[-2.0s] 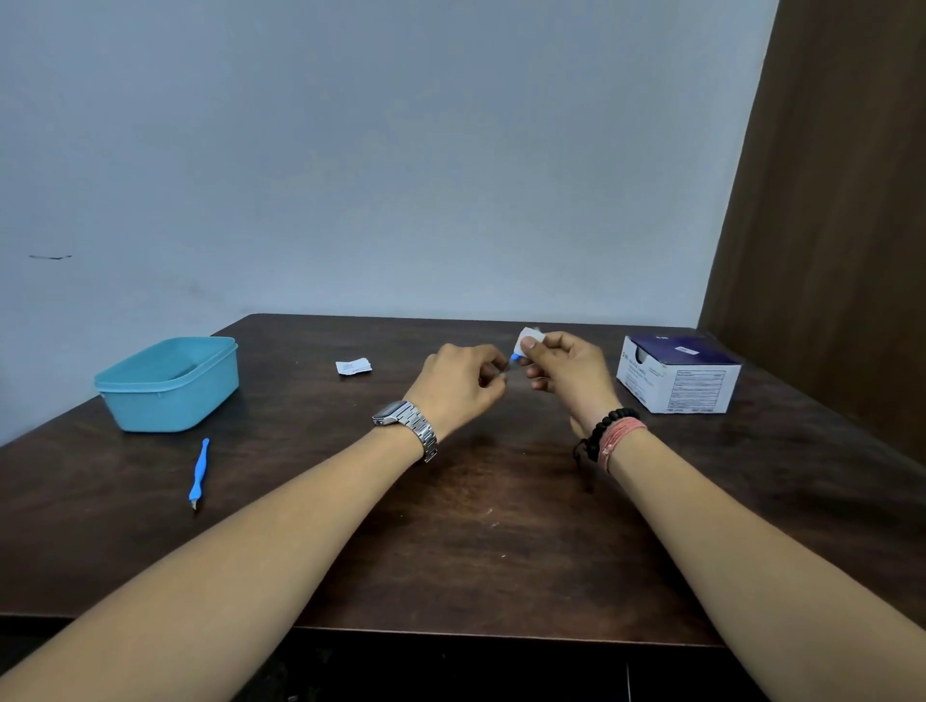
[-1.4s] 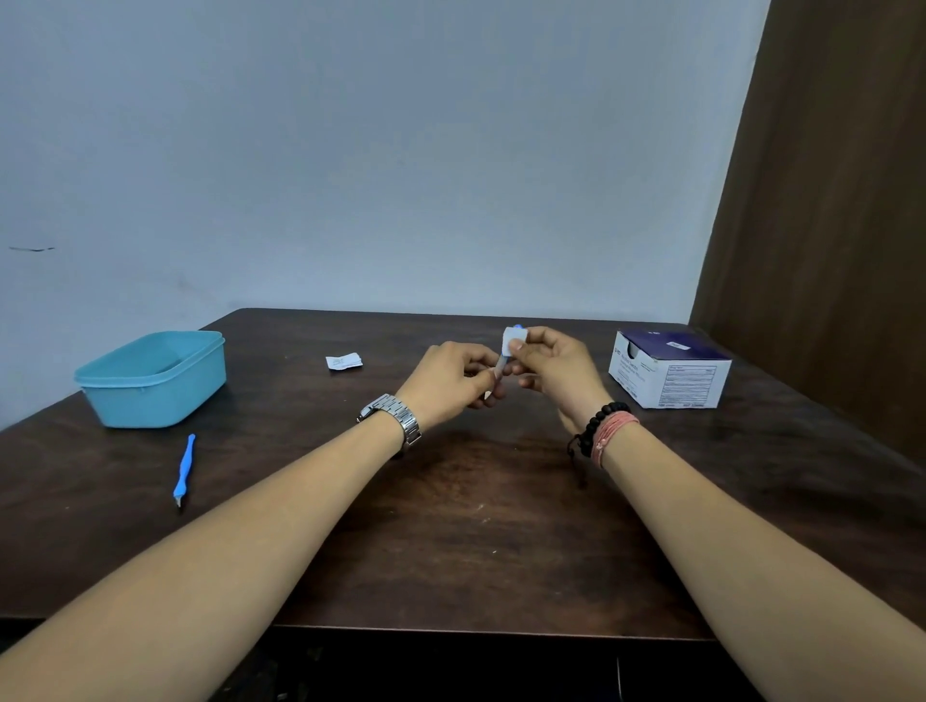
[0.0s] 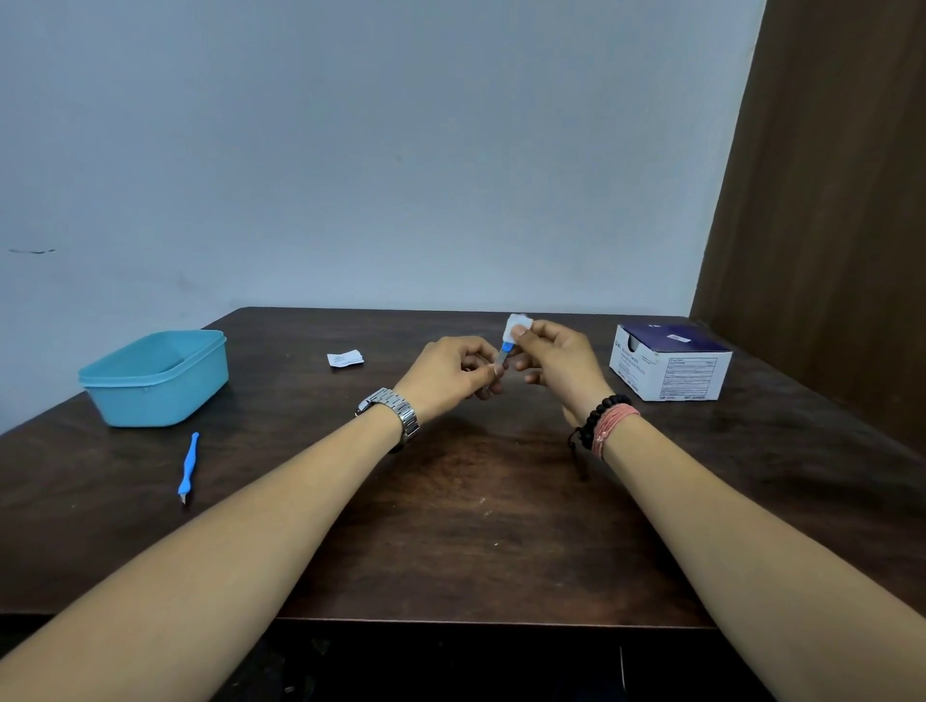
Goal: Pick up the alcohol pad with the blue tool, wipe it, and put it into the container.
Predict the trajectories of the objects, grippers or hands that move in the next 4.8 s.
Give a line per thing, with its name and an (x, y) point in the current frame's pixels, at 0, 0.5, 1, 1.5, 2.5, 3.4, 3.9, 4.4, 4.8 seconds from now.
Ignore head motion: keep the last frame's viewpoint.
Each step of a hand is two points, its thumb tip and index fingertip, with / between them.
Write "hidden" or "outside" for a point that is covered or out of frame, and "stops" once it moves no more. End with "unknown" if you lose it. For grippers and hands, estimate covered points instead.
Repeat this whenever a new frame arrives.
metal nail file with blue handle: (503, 355) (504, 354) (497, 354) (491, 349) (496, 358) (497, 367) (480, 346) (487, 343) (498, 345)
white alcohol pad: (517, 326) (522, 324) (517, 334) (508, 333) (505, 341) (507, 335) (518, 331) (497, 343) (509, 342)
left hand: (499, 366)/(501, 370) (498, 366)/(498, 367) (495, 357)/(496, 347) (492, 352)/(485, 336) (499, 359)/(493, 328) (501, 370)/(510, 325) (468, 332)/(466, 330) (482, 337)/(474, 338) (488, 337)/(478, 337)
right hand: (516, 331)/(511, 339) (519, 326)/(512, 340) (516, 337)/(515, 335) (519, 340)/(510, 330) (500, 340)/(501, 346) (503, 339)/(505, 340) (516, 332)/(514, 332) (496, 340)/(507, 348) (508, 337)/(518, 347)

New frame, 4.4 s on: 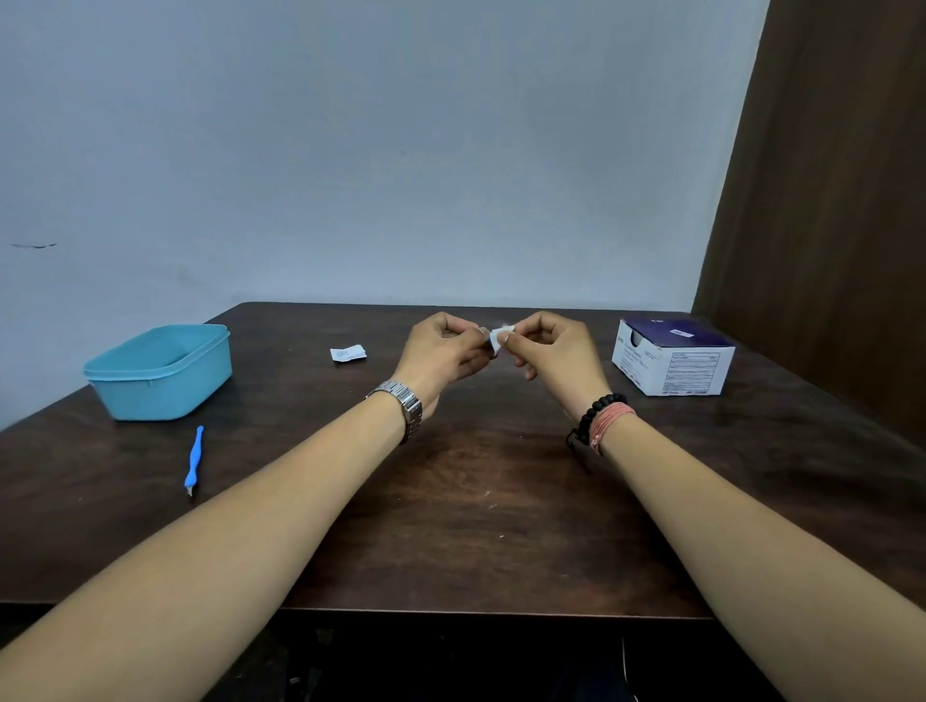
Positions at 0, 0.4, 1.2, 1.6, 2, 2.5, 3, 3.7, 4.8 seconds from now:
metal nail file with blue handle: (491, 337) (501, 339) (492, 337) (493, 332) (503, 322) (500, 312) (507, 325) (502, 325) (487, 324)
white alcohol pad: (501, 337) (513, 337) (502, 337) (529, 337) (513, 336) (510, 318) (513, 313) (512, 320) (548, 294)
left hand: (485, 331)/(478, 333) (491, 332)/(482, 331) (489, 333)/(480, 333) (478, 326)/(472, 325) (485, 321)/(483, 322) (483, 323)/(492, 329) (491, 331)/(500, 340) (486, 331)/(494, 341) (471, 328)/(479, 340)
right hand: (500, 334)/(511, 342) (511, 331)/(522, 342) (499, 334)/(509, 342) (528, 332)/(537, 340) (514, 337)/(523, 335) (512, 319)/(512, 315) (517, 325)/(519, 320) (515, 325)/(523, 321) (552, 295)/(559, 292)

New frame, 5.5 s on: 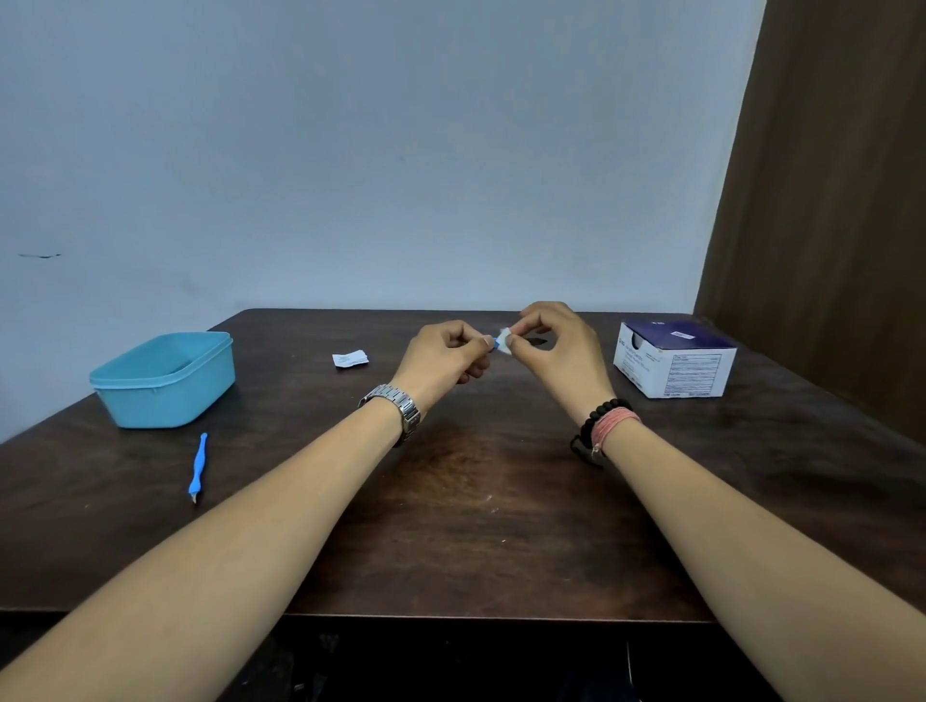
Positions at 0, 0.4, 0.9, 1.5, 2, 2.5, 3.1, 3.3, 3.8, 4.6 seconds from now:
white alcohol pad: (503, 340) (526, 344) (514, 347) (516, 338) (508, 343) (516, 337) (523, 332) (512, 335) (526, 331) (520, 329)
left hand: (491, 338)/(490, 350) (488, 334)/(487, 348) (479, 329)/(478, 339) (479, 337)/(489, 346) (494, 362)/(506, 366) (492, 366)/(506, 371) (490, 366)/(502, 372) (488, 363)/(502, 371) (495, 354)/(499, 369) (496, 350)/(499, 384)
right hand: (511, 337)/(515, 339) (524, 336)/(530, 349) (513, 347)/(522, 351) (519, 338)/(525, 335) (509, 343)/(520, 341) (518, 341)/(537, 324) (524, 335)/(530, 328) (511, 339)/(515, 339) (525, 335)/(532, 329) (514, 336)/(524, 327)

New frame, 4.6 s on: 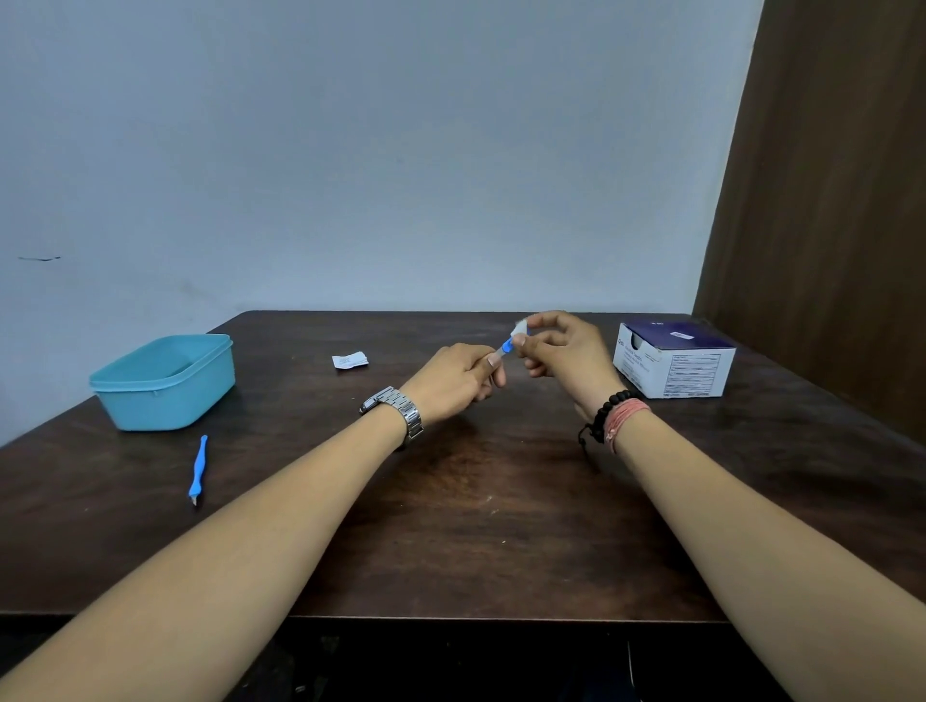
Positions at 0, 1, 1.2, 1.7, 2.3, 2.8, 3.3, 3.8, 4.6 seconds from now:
metal nail file with blue handle: (501, 352) (499, 346) (495, 343) (493, 336) (499, 346) (503, 347) (499, 337) (474, 334) (208, 303)
white alcohol pad: (519, 330) (534, 326) (522, 331) (522, 327) (511, 329) (522, 324) (529, 324) (495, 360) (472, 367)
left hand: (495, 350)/(499, 385) (489, 349)/(494, 381) (491, 343)/(492, 379) (488, 337)/(489, 374) (495, 349)/(492, 384) (497, 354)/(497, 389) (486, 342)/(482, 347) (473, 321)/(463, 308) (218, 293)/(217, 274)
right hand: (514, 336)/(523, 328) (528, 334)/(514, 334) (519, 334)/(506, 333) (521, 337)/(517, 318) (511, 330)/(509, 332) (516, 325)/(514, 326) (525, 321)/(523, 327) (493, 360)/(498, 360) (483, 366)/(479, 359)

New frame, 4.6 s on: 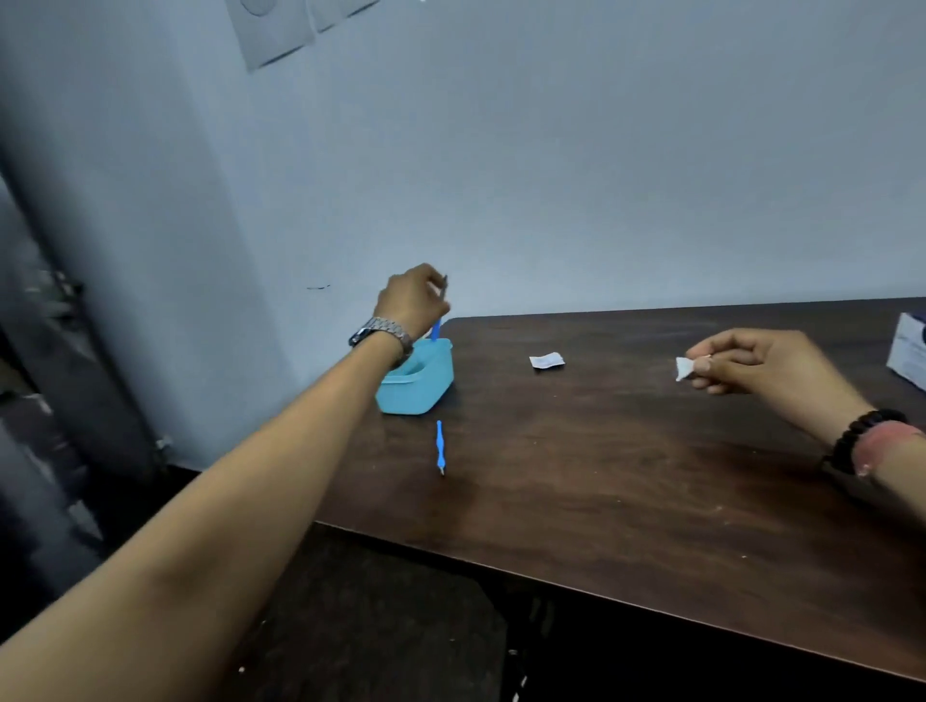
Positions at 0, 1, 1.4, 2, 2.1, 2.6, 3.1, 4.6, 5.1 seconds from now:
white alcohol pad: (684, 368) (691, 372) (706, 362) (699, 358) (707, 359) (707, 366) (710, 368) (751, 328) (769, 318)
blue cuticle pusher: (440, 446) (432, 445) (583, 360) (688, 347) (689, 339) (693, 335) (694, 338) (750, 338) (753, 344)
left hand: (446, 306)/(444, 290) (450, 428)/(445, 405) (592, 340)/(595, 346) (686, 332)/(686, 334) (692, 333)/(692, 334) (695, 328)/(695, 323) (684, 332)/(696, 316) (725, 381)/(726, 377) (721, 380)/(725, 382)
right hand: (699, 367)/(693, 360) (697, 376)/(693, 362) (711, 362)/(707, 351) (706, 362)/(709, 358) (706, 363)/(714, 361) (702, 361)/(704, 367) (708, 362)/(691, 364) (751, 327)/(746, 315) (766, 318)/(764, 308)

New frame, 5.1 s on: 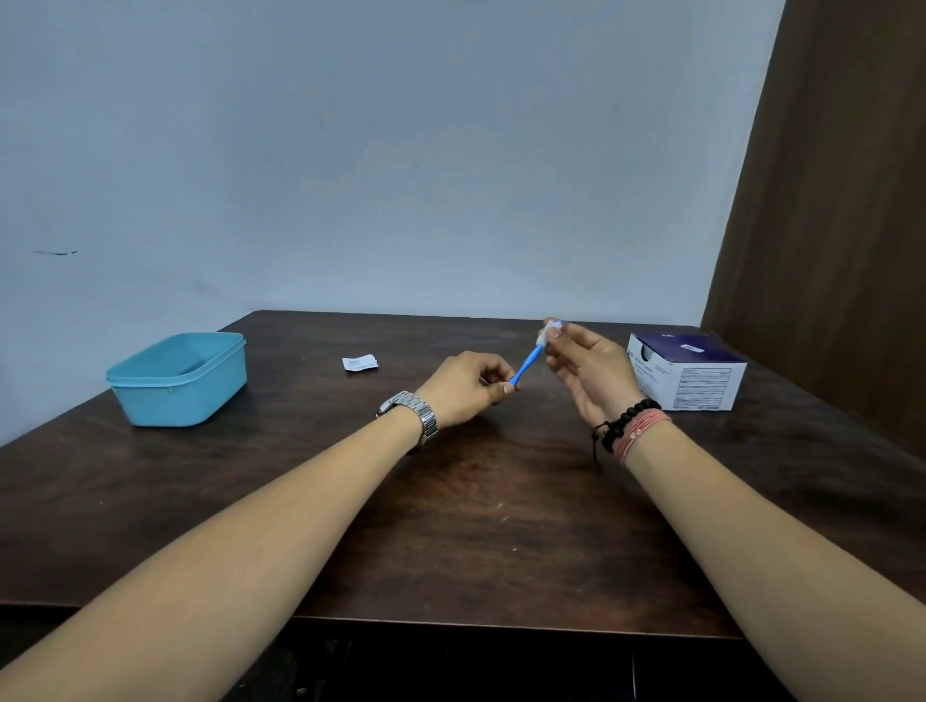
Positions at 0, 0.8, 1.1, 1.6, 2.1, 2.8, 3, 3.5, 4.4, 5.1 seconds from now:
white alcohol pad: (548, 331) (535, 338) (537, 339) (530, 340) (540, 331) (545, 326) (538, 328) (529, 333) (499, 370) (508, 366)
blue cuticle pusher: (535, 353) (529, 343) (530, 347) (527, 345) (530, 346) (531, 343) (532, 338) (537, 325) (485, 328) (492, 334)
left hand: (511, 385)/(515, 386) (496, 366)/(512, 381) (495, 365)/(511, 384) (494, 366)/(512, 386) (494, 366)/(512, 386) (495, 366)/(513, 386) (500, 364)/(516, 383) (514, 358)/(521, 348) (488, 308)/(489, 295) (491, 316)/(494, 304)
right hand: (546, 331)/(545, 323) (535, 335)/(530, 328) (537, 336)/(532, 329) (532, 338)/(527, 332) (541, 329)/(535, 324) (545, 328)/(538, 320) (539, 328)/(532, 320) (526, 337)/(520, 326) (497, 375)/(493, 368) (499, 365)/(500, 356)

